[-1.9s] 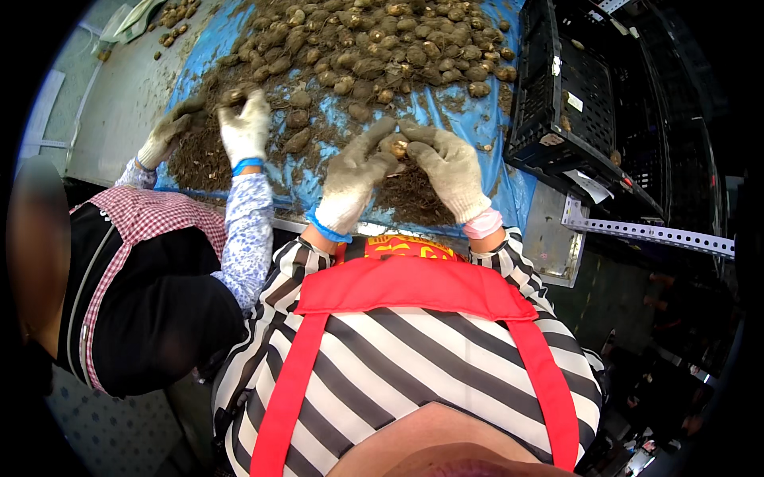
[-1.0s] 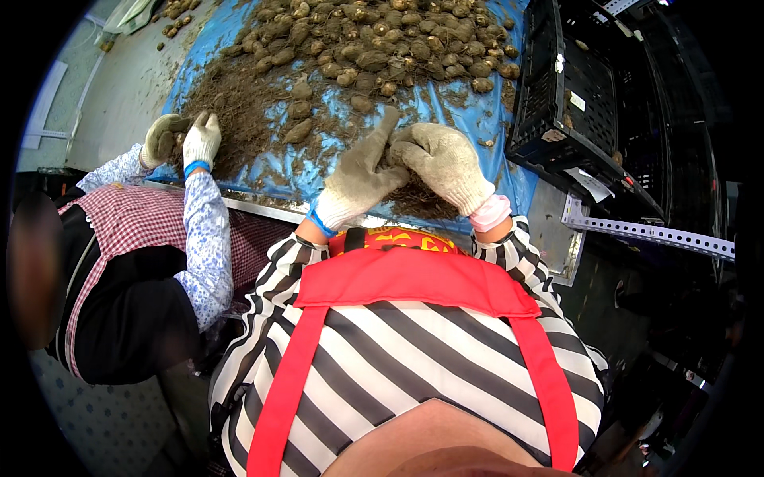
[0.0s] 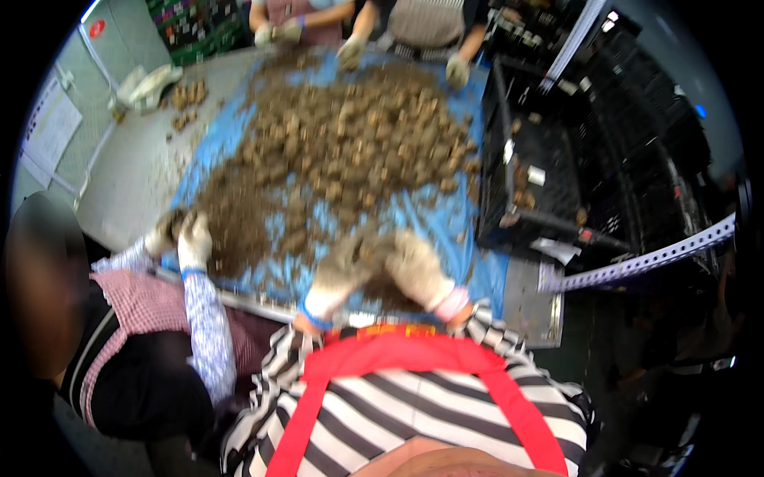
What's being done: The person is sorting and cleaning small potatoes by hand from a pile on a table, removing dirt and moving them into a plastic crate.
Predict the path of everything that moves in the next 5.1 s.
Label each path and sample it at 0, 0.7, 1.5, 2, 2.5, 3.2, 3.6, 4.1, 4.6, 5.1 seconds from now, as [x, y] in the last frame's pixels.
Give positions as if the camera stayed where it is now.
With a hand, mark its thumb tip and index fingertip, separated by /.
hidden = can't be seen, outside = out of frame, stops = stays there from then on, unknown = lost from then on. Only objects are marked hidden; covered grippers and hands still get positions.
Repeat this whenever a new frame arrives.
small dirt-covered potato: [375, 253] [353, 250] [372, 253] [372, 258] [369, 252] [369, 258] [368, 253] [372, 260] [368, 252] [373, 258]
left hand: [376, 266]/[365, 227] [352, 267]/[352, 223] [377, 267]/[366, 236] [379, 269]/[372, 238] [376, 264]/[363, 229] [376, 272]/[363, 230] [372, 269]/[368, 229] [371, 269]/[367, 235] [368, 261]/[366, 230] [361, 262]/[372, 238]
right hand: [382, 256]/[375, 247] [395, 239]/[388, 214] [389, 244]/[378, 233] [387, 246]/[381, 234] [384, 258]/[383, 242] [380, 257]/[375, 249] [401, 246]/[391, 228] [391, 259]/[385, 250] [385, 264]/[379, 243] [391, 251]/[384, 236]

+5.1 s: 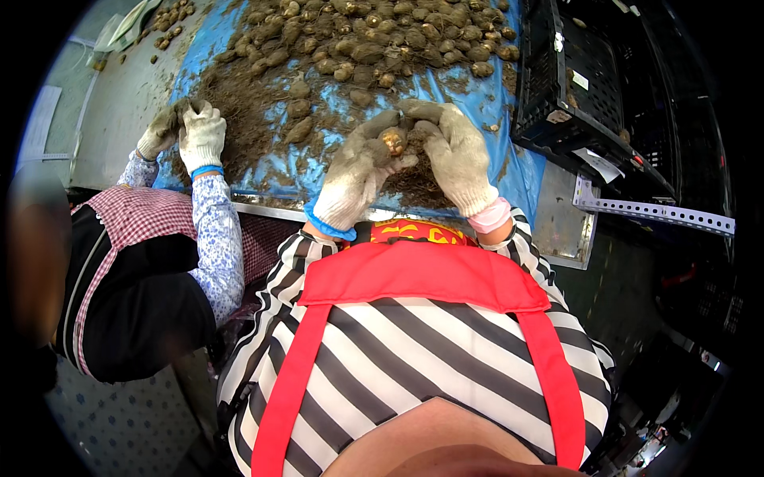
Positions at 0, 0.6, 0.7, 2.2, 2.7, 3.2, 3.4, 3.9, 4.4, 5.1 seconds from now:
left hand: [378, 144]/[392, 117] [398, 153]/[412, 125] [388, 148]/[407, 118] [399, 149]/[397, 120] [397, 150]/[393, 117] [392, 148]/[382, 117] [390, 147]/[390, 117] [395, 152]/[396, 119] [385, 151]/[398, 125] [374, 149]/[402, 136]
right hand: [416, 133]/[408, 114] [427, 122]/[411, 112] [436, 125]/[420, 114] [429, 137]/[421, 134] [418, 137]/[418, 136] [409, 142]/[405, 124] [420, 121]/[415, 114] [409, 139]/[404, 128] [413, 140]/[405, 121] [404, 152]/[398, 129]

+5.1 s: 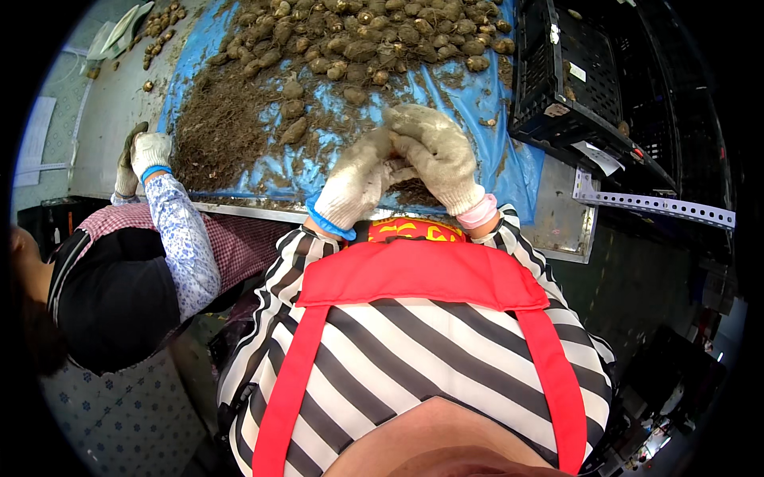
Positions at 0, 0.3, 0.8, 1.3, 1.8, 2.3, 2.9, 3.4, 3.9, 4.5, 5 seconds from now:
small dirt-covered potato: [396, 136] [398, 136] [404, 146] [397, 150] [388, 147] [395, 150] [399, 148] [397, 167] [243, 32] [190, 56] [148, 82]
left hand: [369, 141]/[398, 130] [375, 140]/[405, 122] [384, 141]/[409, 133] [372, 133]/[408, 136] [374, 125]/[405, 119] [382, 127]/[408, 114] [401, 140]/[402, 113] [405, 154]/[414, 139] [247, 22]/[263, 19] [372, 97]/[386, 95] [413, 115]/[404, 102]
right hand: [401, 144]/[394, 120] [410, 128]/[399, 111] [402, 120]/[394, 111] [411, 127]/[404, 116] [407, 126]/[404, 111] [410, 134]/[401, 114] [423, 117]/[415, 106] [419, 127]/[418, 123] [465, 89]/[477, 75] [467, 83]/[483, 91] [456, 95]/[448, 88]

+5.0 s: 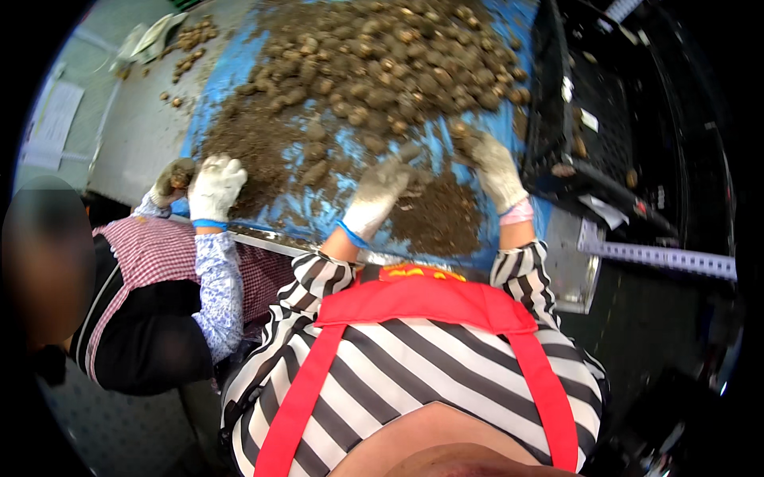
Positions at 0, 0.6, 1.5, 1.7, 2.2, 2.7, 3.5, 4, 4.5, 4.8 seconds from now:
small dirt-covered potato: [462, 135] [417, 230] [393, 261] [407, 253] [461, 228] [495, 209] [464, 206] [486, 215] [477, 204] [483, 204]
left hand: [413, 174]/[413, 150] [412, 209]/[415, 166] [400, 212]/[404, 177] [406, 215]/[410, 179] [418, 211]/[426, 176] [442, 211]/[431, 168] [403, 197]/[421, 181] [430, 202]/[441, 178] [420, 201]/[439, 193] [420, 197]/[439, 185]
right hand: [466, 144]/[460, 134] [423, 192]/[425, 176] [415, 212]/[429, 209] [415, 233]/[430, 224] [434, 211]/[448, 207] [456, 219]/[467, 214] [462, 204]/[464, 194] [471, 185]/[465, 177] [450, 189]/[450, 178] [460, 196]/[461, 177]

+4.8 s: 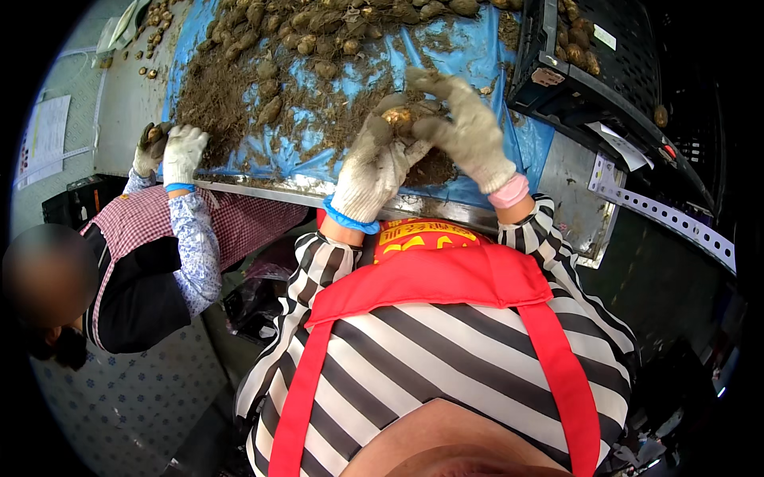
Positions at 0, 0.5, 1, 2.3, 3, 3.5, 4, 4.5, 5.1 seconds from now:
small dirt-covered potato: [399, 120] [396, 121] [392, 137] [408, 147] [403, 139] [392, 131] [399, 131] stops
left hand: [372, 122]/[398, 107] [367, 124]/[393, 106] [366, 134]/[391, 111] [411, 158]/[388, 97] [387, 140]/[394, 104] [370, 134]/[396, 119] [368, 133]/[400, 111] [370, 132]/[411, 115] [372, 131]/[413, 120]
right hand: [416, 117]/[418, 94] [423, 106]/[419, 101] [400, 141]/[396, 113] [403, 127]/[407, 122] [410, 118]/[403, 101] [403, 131]/[392, 117] [430, 108]/[430, 105] [431, 100]/[423, 97] [436, 113]/[433, 105]

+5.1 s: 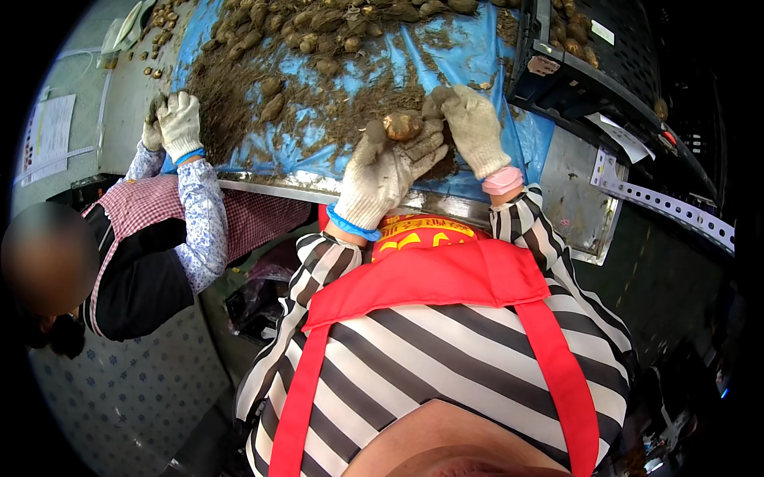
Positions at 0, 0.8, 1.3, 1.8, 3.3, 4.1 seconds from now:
small dirt-covered potato: [402, 125] [399, 123] [398, 124] [396, 142] hidden hidden
left hand: [374, 124]/[414, 115] [371, 130]/[405, 117] [379, 132]/[403, 117] [390, 139]/[410, 127] [314, 123]/[335, 120] [337, 133]/[353, 124]
right hand: [437, 108]/[434, 101] [408, 139]/[392, 101] [426, 107]/[418, 98] [406, 123]/[392, 114] [429, 43]/[429, 28] [343, 57]/[370, 47]

